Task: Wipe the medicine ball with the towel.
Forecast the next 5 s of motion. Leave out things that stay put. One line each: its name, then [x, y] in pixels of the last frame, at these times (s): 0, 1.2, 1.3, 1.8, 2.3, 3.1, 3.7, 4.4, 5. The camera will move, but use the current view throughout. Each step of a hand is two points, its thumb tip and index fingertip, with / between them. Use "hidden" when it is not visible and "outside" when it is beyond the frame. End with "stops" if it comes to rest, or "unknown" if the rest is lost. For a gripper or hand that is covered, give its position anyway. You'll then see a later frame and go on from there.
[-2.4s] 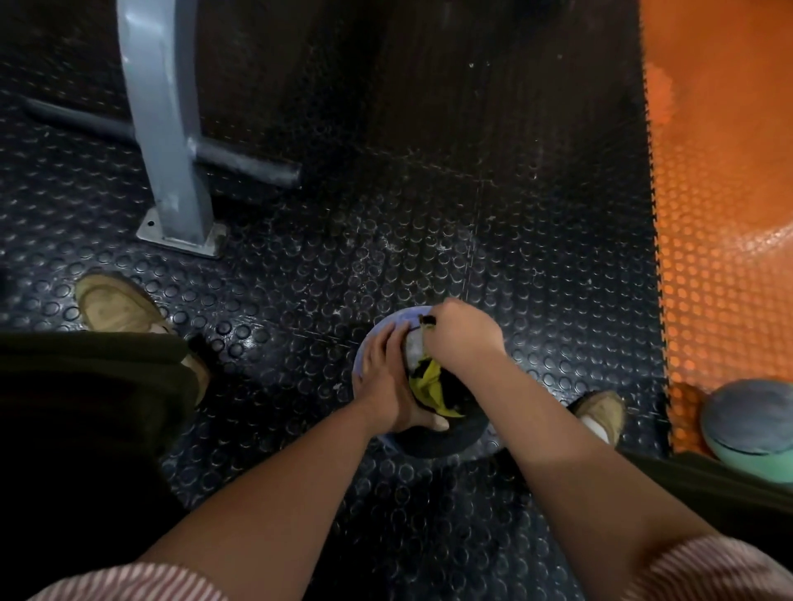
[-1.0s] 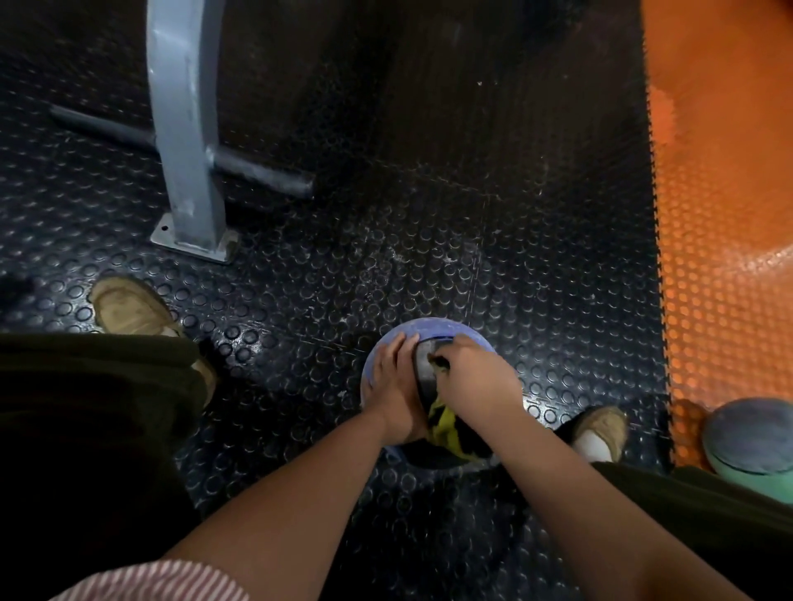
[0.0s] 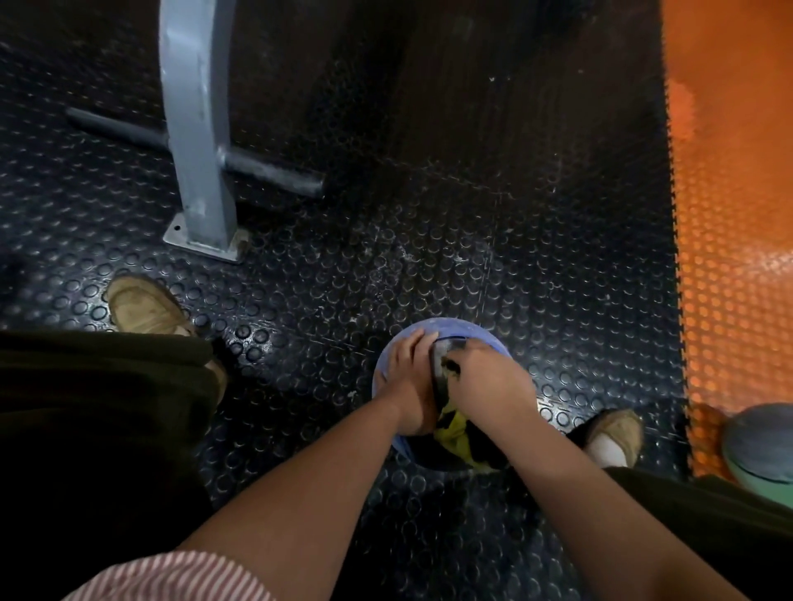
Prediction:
blue and black medicine ball: [447, 394] [455, 392] [458, 393] [467, 397] stops
black and yellow towel: [461, 432] [492, 395] [495, 398] [507, 401] [503, 397] [503, 430] [509, 438] [499, 407] [481, 429]
left hand: [450, 411]/[431, 325] [479, 428]/[447, 323] [483, 427]/[442, 326] [494, 444]/[458, 332] [496, 427]/[451, 333] [486, 420]/[450, 326] [489, 423]/[451, 334] [485, 414]/[450, 328] [475, 410]/[448, 329]
right hand: [459, 363]/[453, 354] [487, 343]/[490, 325] [484, 350]/[493, 329] [511, 357]/[499, 339] [502, 340]/[500, 348] [486, 373]/[474, 349] [490, 378]/[477, 357] [492, 353]/[474, 335] [465, 382]/[438, 369]

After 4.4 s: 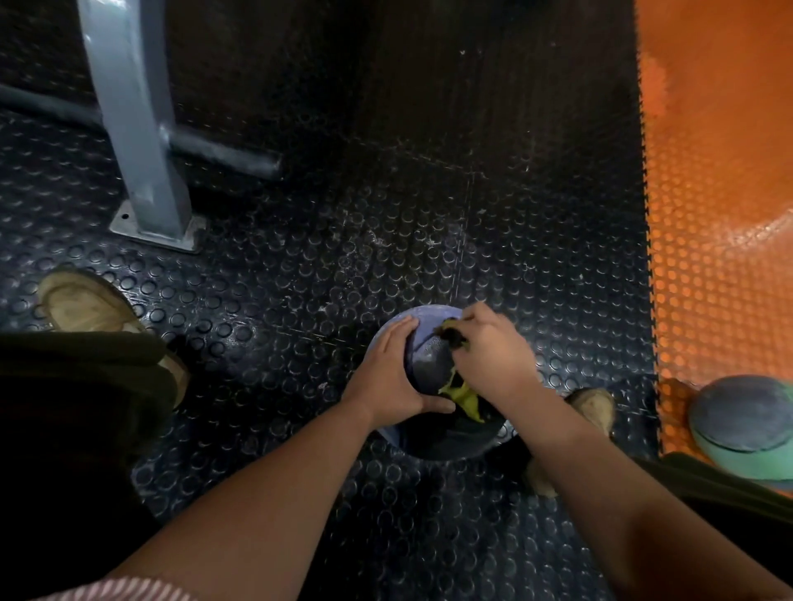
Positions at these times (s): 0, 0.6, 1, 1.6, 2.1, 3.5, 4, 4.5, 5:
blue and black medicine ball: [439, 382] [439, 383] [438, 381] [438, 380] [436, 380] [416, 382] [419, 381] [418, 380] [426, 380]
black and yellow towel: [468, 394] [450, 418] [454, 398] [453, 393] [446, 392] [404, 398] [467, 407] [420, 384] [468, 409]
left hand: [454, 402]/[418, 315] [444, 398]/[416, 316] [454, 402]/[418, 317] [464, 398]/[419, 316] [457, 404]/[412, 321] [425, 406]/[390, 311] [434, 406]/[397, 308] [429, 407]/[391, 311] [453, 395]/[403, 312]
right hand: [460, 339]/[443, 321] [432, 370]/[406, 358] [444, 351]/[416, 339] [441, 356]/[418, 345] [432, 350]/[414, 339] [402, 334]/[393, 325] [488, 357]/[491, 364] [441, 326]/[434, 321] [485, 352]/[487, 352]

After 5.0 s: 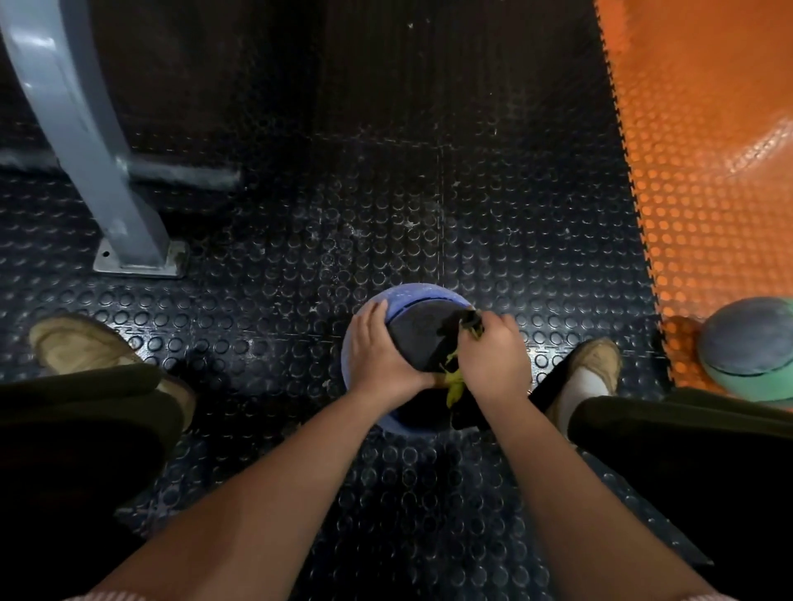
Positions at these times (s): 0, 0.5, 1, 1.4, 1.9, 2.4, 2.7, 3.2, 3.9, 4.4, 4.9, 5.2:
blue and black medicine ball: [418, 359] [446, 359] [447, 363] [382, 342] [365, 322] [360, 331] stops
black and yellow towel: [463, 380] [528, 391] [530, 392] [443, 404] [417, 351] [395, 337] [391, 357] [387, 369] [386, 342] [383, 344] [374, 354] [404, 340]
left hand: [447, 370]/[385, 297] [384, 312]/[382, 332] [389, 311]/[414, 335] [352, 273]/[366, 300] [342, 271]/[340, 263] [347, 289]/[346, 291] [354, 292]/[356, 298] [340, 287]/[350, 285] [330, 298]/[341, 287] [330, 298]/[339, 281] [332, 308]/[339, 294] [331, 306]/[342, 291]
right hand: [471, 321]/[474, 321] [513, 313]/[530, 345] [508, 322]/[509, 353] [449, 330]/[432, 362] [411, 321]/[434, 304] [392, 307]/[393, 281] [386, 325]/[384, 303] [385, 342]/[383, 323] [380, 283]/[374, 280] [376, 286]/[370, 283] [376, 307]/[362, 292] [411, 292]/[400, 285]

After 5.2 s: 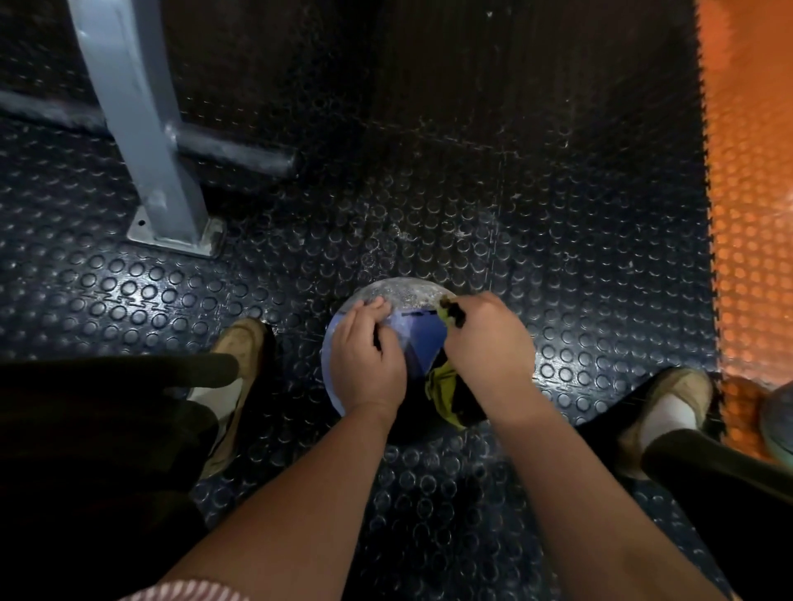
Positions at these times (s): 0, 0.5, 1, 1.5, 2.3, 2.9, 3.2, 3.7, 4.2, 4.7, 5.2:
black and yellow towel: [452, 375] [448, 375] [437, 374] [422, 389] [418, 415] [441, 410] [445, 367] [441, 376] [439, 405] [461, 399] [428, 417]
left hand: [377, 326]/[390, 308] [376, 324]/[387, 307] [370, 324]/[383, 307] [375, 325]/[390, 305] [365, 312]/[383, 292] [363, 316]/[384, 297] [361, 318]/[380, 300] [363, 320]/[385, 298] [367, 316]/[387, 299] [429, 412]/[392, 283] [410, 406]/[393, 289]
right hand: [469, 324]/[455, 311] [457, 318]/[441, 303] [443, 316]/[423, 298] [420, 318]/[414, 314] [423, 401]/[410, 364] [453, 373]/[459, 375] [455, 296]/[453, 312] [461, 311]/[458, 323] [455, 354]/[456, 361] [475, 343]/[474, 333] [442, 401]/[422, 361]

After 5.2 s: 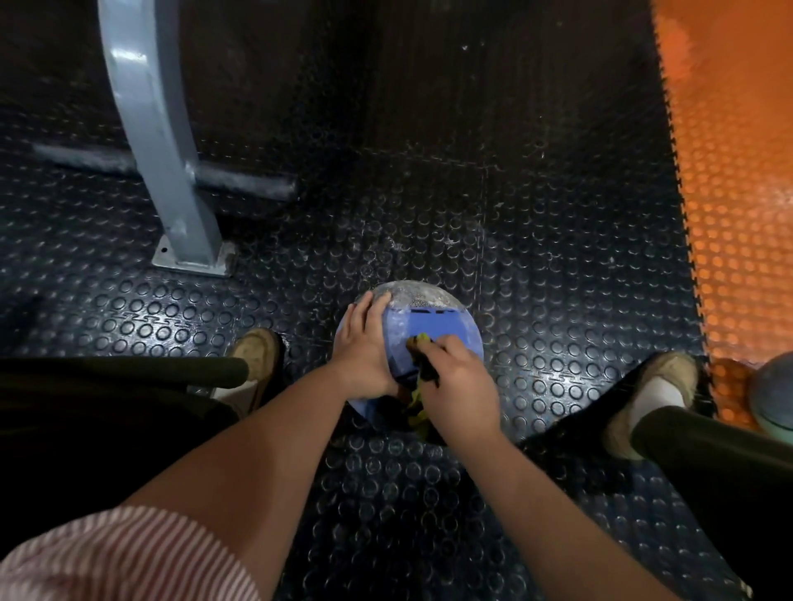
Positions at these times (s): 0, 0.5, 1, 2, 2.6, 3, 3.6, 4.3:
blue and black medicine ball: [408, 357] [409, 354] [411, 347] [404, 350] [408, 357] [411, 355] [422, 358] [423, 363]
black and yellow towel: [421, 397] [416, 404] [421, 380] [414, 362] [427, 374] [431, 379] [448, 372] [478, 393]
left hand: [406, 390]/[386, 289] [402, 373]/[389, 287] [412, 358]/[390, 280] [403, 373]/[382, 287] [411, 390]/[385, 299] [419, 386]/[392, 293] [434, 395]/[420, 293] [433, 418]/[411, 304]
right hand: [433, 382]/[414, 348] [424, 369]/[410, 345] [433, 333]/[423, 312] [426, 297]/[420, 294] [437, 314]/[432, 312] [439, 334]/[428, 323] [456, 329]/[444, 312] [489, 346]/[481, 332]

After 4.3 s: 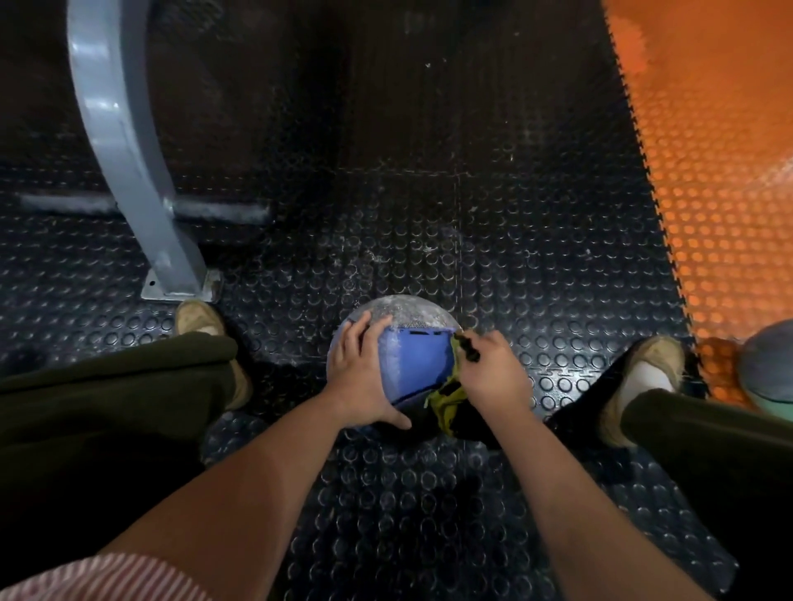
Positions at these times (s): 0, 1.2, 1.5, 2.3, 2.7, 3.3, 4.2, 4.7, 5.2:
blue and black medicine ball: [401, 368] [433, 352] [452, 357] [396, 357] [372, 349] [352, 355] [355, 346] stops
black and yellow towel: [457, 393] [499, 372] [532, 386] [473, 385] [426, 368] [403, 363] [403, 368] [399, 377] [390, 366]
left hand: [414, 421]/[385, 311] [385, 302]/[385, 305] [397, 301]/[403, 331] [336, 305]/[367, 328] [389, 307]/[375, 292] [355, 328]/[345, 306] [359, 310]/[356, 295] [341, 314]/[352, 299] [339, 318]/[345, 301]
right hand: [463, 346]/[456, 332] [503, 325]/[496, 325] [524, 335]/[523, 327] [464, 336]/[464, 334] [426, 331]/[433, 312] [388, 313]/[386, 305] [407, 332]/[395, 311] [400, 348]/[391, 321] [389, 331]/[375, 312]

